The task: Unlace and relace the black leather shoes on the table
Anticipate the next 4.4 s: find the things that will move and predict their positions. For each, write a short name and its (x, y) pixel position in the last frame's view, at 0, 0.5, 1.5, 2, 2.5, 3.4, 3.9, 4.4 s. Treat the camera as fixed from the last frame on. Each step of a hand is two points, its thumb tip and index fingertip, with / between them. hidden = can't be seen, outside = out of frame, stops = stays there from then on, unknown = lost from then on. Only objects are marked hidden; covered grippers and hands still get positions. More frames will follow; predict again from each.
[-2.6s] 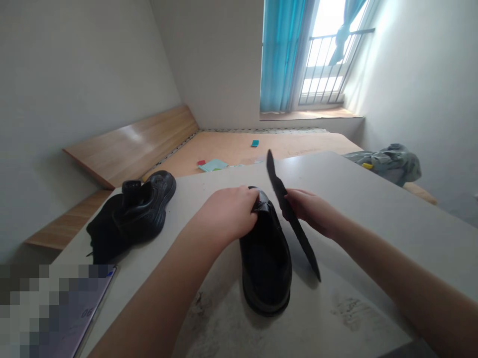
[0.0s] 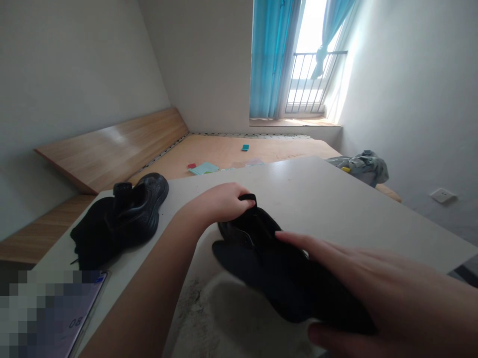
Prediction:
black leather shoe: (263, 249) (269, 270) (271, 269) (271, 268) (271, 263) (270, 264) (269, 264) (269, 275)
black insole: (299, 258) (298, 247) (312, 239) (313, 251) (304, 256) (289, 265) (273, 256) hidden
left hand: (256, 205)/(247, 213) (253, 202)/(258, 196) (255, 212)/(251, 217) (252, 220)/(250, 224) (252, 227)/(254, 225) (250, 228)/(251, 224) (253, 225)/(252, 222) (250, 222)/(254, 222)

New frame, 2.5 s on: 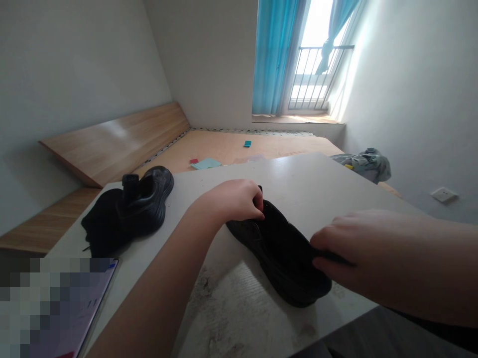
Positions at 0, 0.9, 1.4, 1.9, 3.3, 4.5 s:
black leather shoe: (278, 252) (277, 252) (275, 252) (276, 263) (282, 249) (285, 246)
black insole: (311, 244) (296, 253) (280, 244) hidden hidden hidden
left hand: (260, 217)/(261, 216) (257, 218)/(258, 215) (260, 216)/(259, 213) (257, 213)/(260, 213) (252, 210)/(260, 214) (256, 209)/(261, 214)

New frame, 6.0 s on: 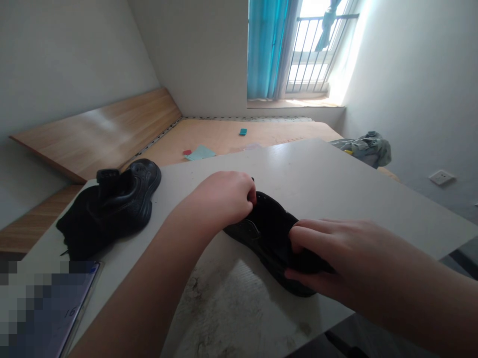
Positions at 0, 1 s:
right hand: (297, 258)/(303, 261) (286, 248)/(287, 253)

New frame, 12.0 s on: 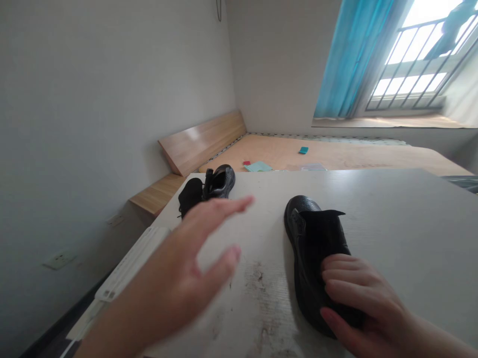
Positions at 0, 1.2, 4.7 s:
right hand: (323, 300)/(347, 325) (326, 301)/(339, 318) outside

